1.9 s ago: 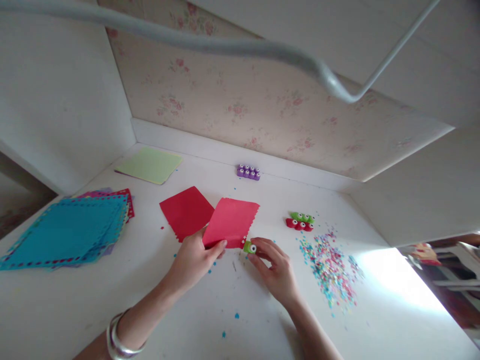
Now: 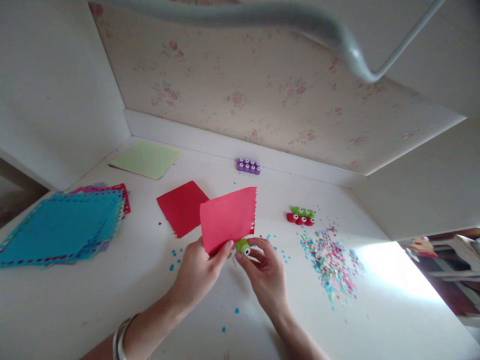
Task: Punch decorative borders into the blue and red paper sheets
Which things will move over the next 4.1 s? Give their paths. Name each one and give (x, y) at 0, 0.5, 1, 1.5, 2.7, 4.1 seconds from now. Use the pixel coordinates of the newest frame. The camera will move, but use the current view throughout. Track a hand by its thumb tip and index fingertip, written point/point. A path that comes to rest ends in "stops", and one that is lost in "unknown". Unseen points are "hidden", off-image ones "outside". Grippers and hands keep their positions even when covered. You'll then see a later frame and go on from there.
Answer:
red paper sheet: (229, 219) (228, 219) (230, 223) (228, 232) (224, 228) (222, 229)
left hand: (232, 243)/(232, 244) (232, 244)/(233, 245) (229, 246)/(229, 246) (232, 252)/(226, 245) (233, 254)/(238, 247) (251, 256)/(258, 252)
right hand: (239, 254)/(245, 245) (241, 252)/(246, 242) (253, 254)/(249, 242) (255, 251)/(249, 245) (246, 253)/(247, 251) (254, 256)/(250, 254)

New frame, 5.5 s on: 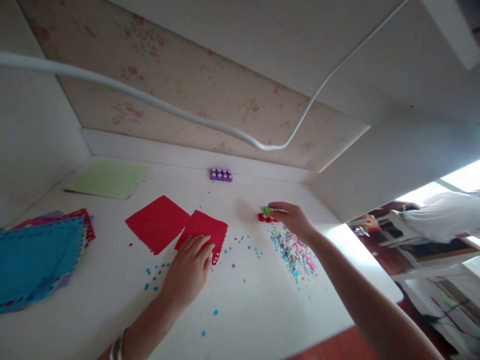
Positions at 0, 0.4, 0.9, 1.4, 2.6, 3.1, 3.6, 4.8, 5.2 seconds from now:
red paper sheet: (205, 233) (205, 233) (205, 233) (205, 233) (209, 230) (211, 227) (208, 230) (209, 228) (211, 245)
purple craft punch: (229, 178) (229, 178) (229, 178) (235, 184) (241, 240) (235, 244) stops
left hand: (208, 253)/(216, 244) (206, 250)/(212, 242) (201, 244)/(205, 236) (197, 242)/(188, 225) (207, 237)/(200, 239) (207, 236)/(202, 234) (205, 236)/(202, 231) (214, 246)/(214, 243) (236, 290)/(231, 295)
right hand: (269, 213)/(265, 208) (264, 208)/(260, 208) (246, 189)/(240, 188) (231, 184)/(230, 182) (248, 239)/(245, 231) (240, 243)/(237, 236) (239, 245)/(235, 236) (234, 245)/(230, 239) (235, 242)/(233, 239)

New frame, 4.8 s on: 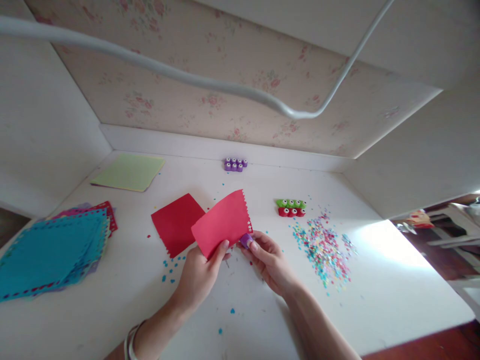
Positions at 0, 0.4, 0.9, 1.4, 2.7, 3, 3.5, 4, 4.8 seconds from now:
red paper sheet: (223, 223) (226, 241) (236, 276) (233, 276) (230, 278) stops
purple craft punch: (246, 240) (250, 239) (247, 244) (243, 245) (241, 244) (243, 244) (257, 246) (271, 242) (304, 197)
left hand: (228, 243)/(229, 239) (254, 294)/(249, 296) (235, 271)/(236, 251) (236, 276)/(236, 255) (235, 275)/(238, 253) (237, 279)/(238, 257) (236, 279)/(239, 258) (230, 270)/(236, 254) (226, 260)/(229, 246)
right hand: (250, 243)/(247, 236) (252, 240)/(250, 235) (251, 246)/(250, 241) (246, 242)/(249, 240) (246, 245)/(249, 243) (245, 246)/(248, 244) (261, 245)/(255, 242) (276, 245)/(271, 240) (307, 197)/(306, 196)

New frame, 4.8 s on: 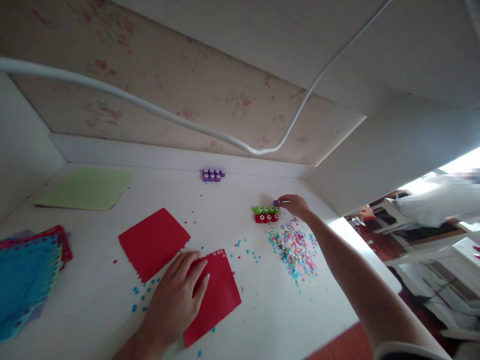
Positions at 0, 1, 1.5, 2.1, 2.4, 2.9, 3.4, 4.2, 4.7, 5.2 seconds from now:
red paper sheet: (211, 295) (196, 301) (196, 299) (186, 308) (192, 311) (189, 311) (187, 311) (190, 310) (197, 302) (199, 301)
purple craft punch: (217, 178) (222, 183) (230, 229) (225, 255) (223, 259) (223, 261) (222, 263) (217, 274) stops
left hand: (205, 274)/(208, 260) (199, 283)/(197, 258) (193, 267)/(198, 256) (190, 270)/(198, 262) (197, 265)/(198, 263) (195, 264)/(196, 263) (195, 265)/(197, 265) (197, 267)/(198, 266) (203, 309)/(204, 279) (203, 314)/(206, 282)
right hand: (279, 203)/(278, 201) (218, 185)/(218, 182) (231, 231)/(230, 224) (228, 260)/(225, 250) (227, 266)/(221, 255) (226, 267)/(220, 256) (226, 269)/(220, 258) (221, 280)/(212, 272) (218, 272)/(223, 273) (212, 272)/(221, 267)

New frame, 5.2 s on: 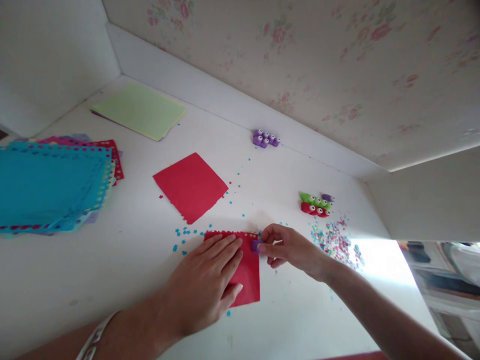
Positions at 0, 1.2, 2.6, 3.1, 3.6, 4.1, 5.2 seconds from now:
red paper sheet: (236, 268) (227, 252) (235, 282) (233, 275) (233, 275) (233, 276) (225, 281)
purple craft punch: (257, 245) hidden (269, 254) (341, 198) (325, 194) hidden (322, 195)
purple craft punch: (264, 143) (264, 143) (264, 143) (264, 143) (264, 143) (264, 143) (275, 228)
left hand: (241, 284)/(246, 254) (265, 276)/(275, 250) (242, 259)/(246, 245) (239, 254)/(247, 242) (239, 249)/(248, 242) (236, 255)/(239, 232) (232, 249)/(238, 239)
right hand: (257, 247)/(263, 244) (269, 252)/(278, 264) (272, 258)/(267, 251) (347, 200)/(341, 197) (330, 194)/(323, 193) (287, 155)/(281, 144) (279, 239)/(277, 227)

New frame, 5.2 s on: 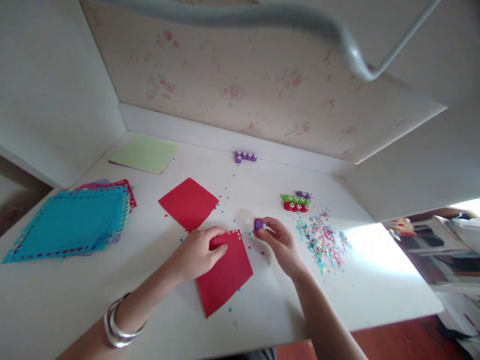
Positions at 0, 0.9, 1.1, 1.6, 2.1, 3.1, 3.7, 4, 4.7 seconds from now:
purple craft punch: (259, 225) (248, 244) (245, 249) (241, 252) (241, 253) hidden hidden (244, 251) (244, 253)
left hand: (225, 244)/(230, 237) (228, 236)/(228, 245) (229, 238)/(228, 248) (230, 243)/(230, 238) (236, 268)/(233, 248) (241, 262)/(251, 251) (238, 258)/(250, 250) (236, 264)/(239, 243) (242, 257)/(245, 249)
right hand: (259, 231)/(259, 223) (248, 253)/(245, 241) (244, 256)/(241, 244) (246, 245)/(241, 239) (241, 254)/(254, 258) (250, 253)/(257, 260) (246, 254)/(255, 260) (242, 255)/(259, 264) (247, 258)/(240, 251)

